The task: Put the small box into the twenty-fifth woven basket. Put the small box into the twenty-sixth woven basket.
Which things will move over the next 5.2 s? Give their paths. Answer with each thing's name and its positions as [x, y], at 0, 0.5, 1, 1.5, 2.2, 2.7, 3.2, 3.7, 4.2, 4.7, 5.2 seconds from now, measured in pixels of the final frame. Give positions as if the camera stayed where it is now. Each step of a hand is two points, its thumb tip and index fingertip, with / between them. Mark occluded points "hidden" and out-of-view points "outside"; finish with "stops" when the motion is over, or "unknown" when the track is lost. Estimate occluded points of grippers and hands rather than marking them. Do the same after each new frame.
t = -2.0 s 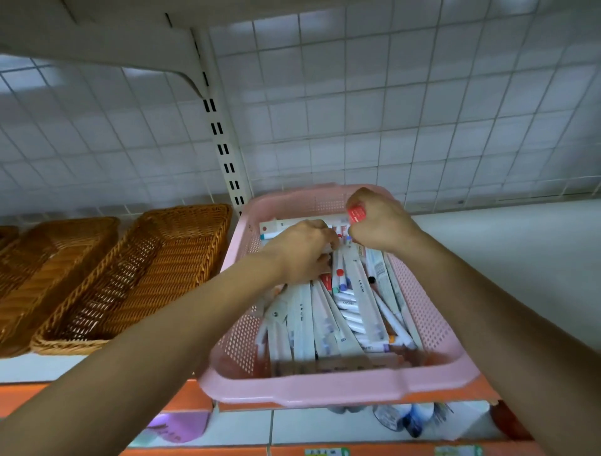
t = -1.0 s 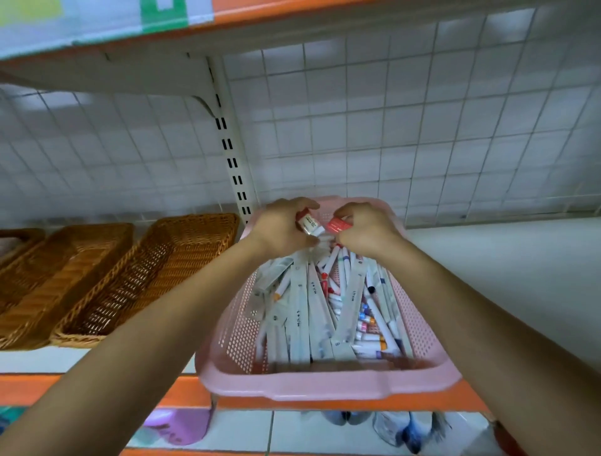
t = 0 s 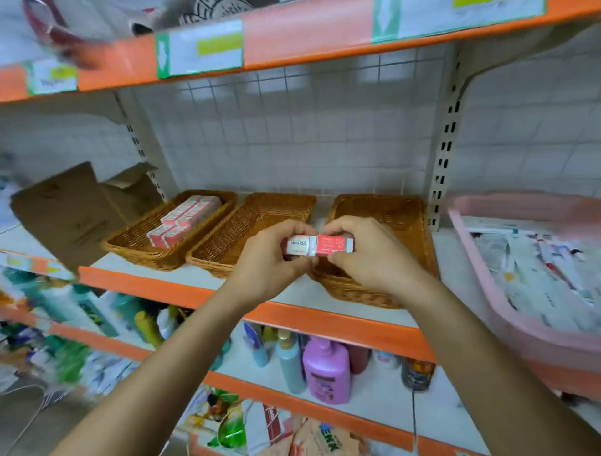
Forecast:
small red and white box: [334, 244] [218, 229] [185, 205] [164, 197] [174, 219] [170, 223] stops
small red and white box: [300, 245] [196, 251] [162, 214] [152, 202] [154, 217] [150, 215] [159, 217] [164, 222] [161, 223] [159, 223] hidden
left hand: [316, 262]/[318, 241] [213, 255]/[202, 243] [183, 213]/[183, 203] [166, 203]/[160, 194] [158, 220]/[160, 209] [158, 214]/[159, 207] [159, 219]/[166, 209] [162, 224]/[167, 208] [160, 224]/[164, 212] [157, 221]/[159, 217] [159, 214]/[166, 209]
right hand: [328, 251]/[315, 231] [221, 241]/[207, 226] [189, 215]/[180, 200] [175, 200]/[176, 196] [173, 222]/[181, 207] [171, 223]/[179, 209] [171, 226]/[178, 215] [172, 226]/[183, 212] [173, 225]/[183, 214] [174, 226]/[184, 216] [171, 222]/[180, 206]

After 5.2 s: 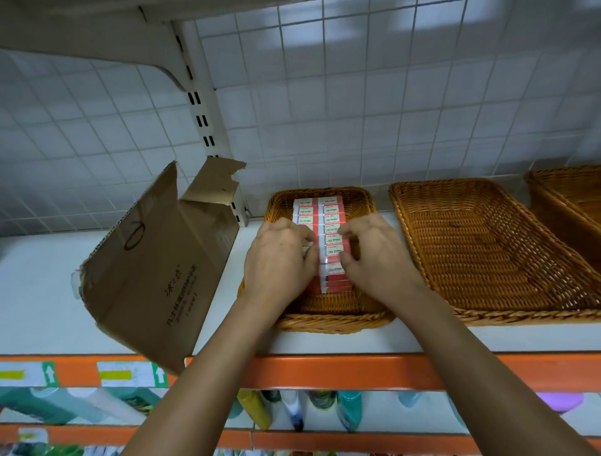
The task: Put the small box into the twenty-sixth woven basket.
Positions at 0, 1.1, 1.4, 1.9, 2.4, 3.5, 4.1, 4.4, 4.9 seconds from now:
left hand: [317, 237]/[312, 227] outside outside outside outside outside outside outside outside
right hand: [337, 248]/[338, 219] outside outside outside outside outside outside outside outside

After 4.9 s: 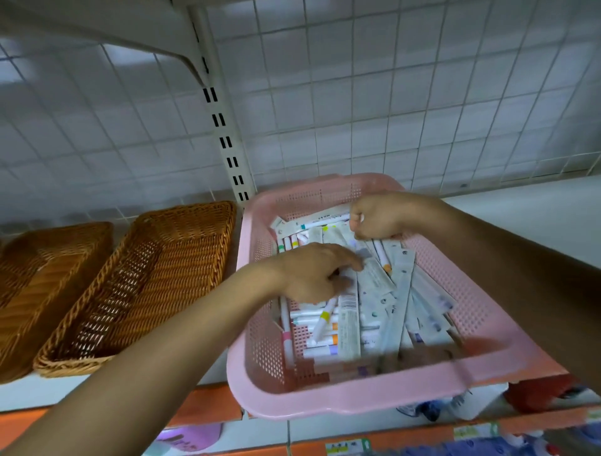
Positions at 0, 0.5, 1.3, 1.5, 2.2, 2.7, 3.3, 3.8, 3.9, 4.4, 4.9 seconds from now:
small red and white box: hidden hidden [263, 221] [203, 238] outside outside outside outside outside outside outside
small red and white box: hidden hidden [304, 210] [239, 233] outside outside outside outside outside outside outside
left hand: [348, 278]/[365, 260] [275, 222]/[282, 212] [264, 230]/[279, 211] [218, 263]/[221, 229] outside outside outside outside outside outside outside
right hand: [359, 233]/[355, 235] [354, 235]/[344, 228] [301, 225]/[281, 214] [241, 244]/[213, 230] outside outside outside outside outside outside outside

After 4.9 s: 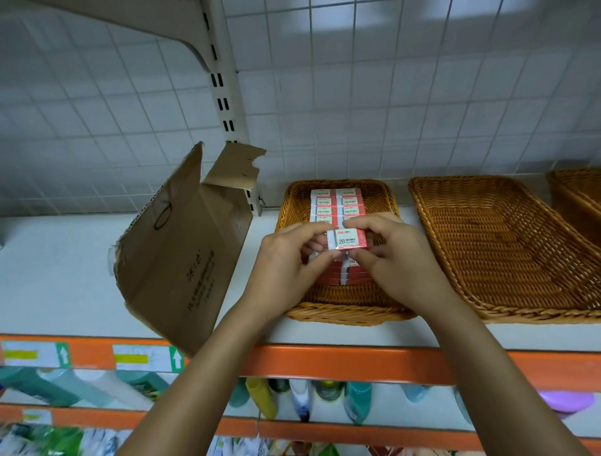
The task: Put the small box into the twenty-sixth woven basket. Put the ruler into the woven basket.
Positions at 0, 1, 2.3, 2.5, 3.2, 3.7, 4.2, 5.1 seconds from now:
small red and white box: [347, 239] [357, 253] stops
left hand: [338, 251]/[335, 221] [329, 255]/[316, 230] [323, 261]/[316, 234] [323, 261]/[313, 231] [542, 239]/[523, 212] outside outside outside
right hand: [348, 249]/[341, 219] [362, 252]/[365, 234] [368, 254]/[367, 237] [367, 252]/[370, 233] [547, 250]/[544, 220] outside outside outside

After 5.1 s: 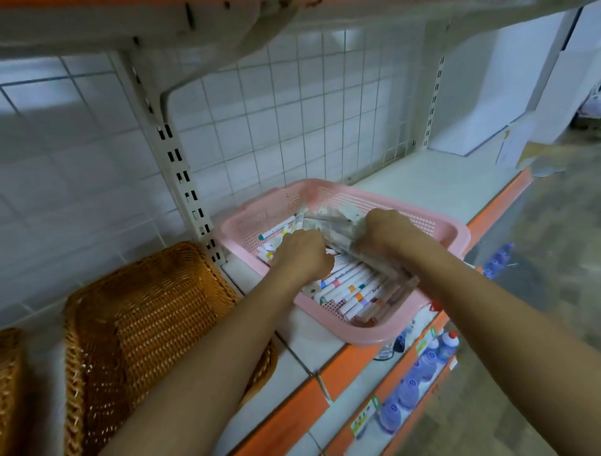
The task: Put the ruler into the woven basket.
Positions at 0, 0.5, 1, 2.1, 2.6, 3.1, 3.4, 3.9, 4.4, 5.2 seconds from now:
bunch of white packaged rulers: [340, 230] [360, 190] [350, 202] [35, 392] outside outside outside outside outside outside
left hand: [326, 251]/[316, 246] [320, 213]/[320, 238] [351, 217]/[363, 232] [44, 370]/[76, 360] outside outside outside outside outside outside
right hand: [353, 238]/[364, 236] [374, 209]/[385, 201] [358, 208]/[372, 208] [80, 393]/[30, 420] outside outside outside outside outside outside

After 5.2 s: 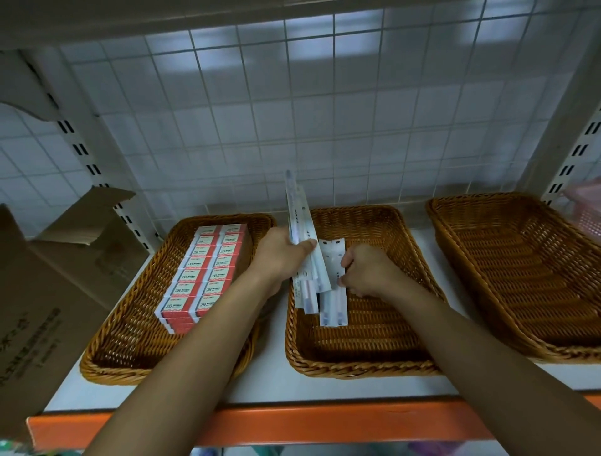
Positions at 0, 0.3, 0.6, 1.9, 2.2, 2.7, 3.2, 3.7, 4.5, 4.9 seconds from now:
bunch of white packaged rulers: [305, 246] [313, 247] [310, 242] [320, 244] [317, 248] [332, 255] [336, 254] [326, 257] [320, 247] [363, 249]
white packaged ruler: [338, 282] [340, 298] stops
white packaged ruler: hidden hidden [348, 246] [354, 289] stops
white packaged ruler: hidden hidden hidden [364, 259] [368, 282] [378, 300] stops
white packaged ruler: hidden hidden hidden hidden hidden hidden hidden [358, 232] [365, 270] [376, 297]
left hand: [313, 237]/[309, 233] [325, 242]/[316, 232] [321, 222]/[320, 226] [329, 230]/[333, 230] [322, 221]/[330, 230] [338, 238]/[344, 241] [350, 239]/[355, 244] [319, 211]/[351, 236] [323, 229]/[327, 220] [365, 244]/[366, 242]
right hand: [342, 281]/[342, 268] [345, 242]/[337, 249] [348, 250]/[343, 257] [353, 242]/[352, 242] [362, 260]/[362, 257] [352, 220]/[347, 231] [367, 211]/[381, 191] [374, 226]/[371, 225] [368, 288]/[371, 277] [381, 253]/[373, 251]

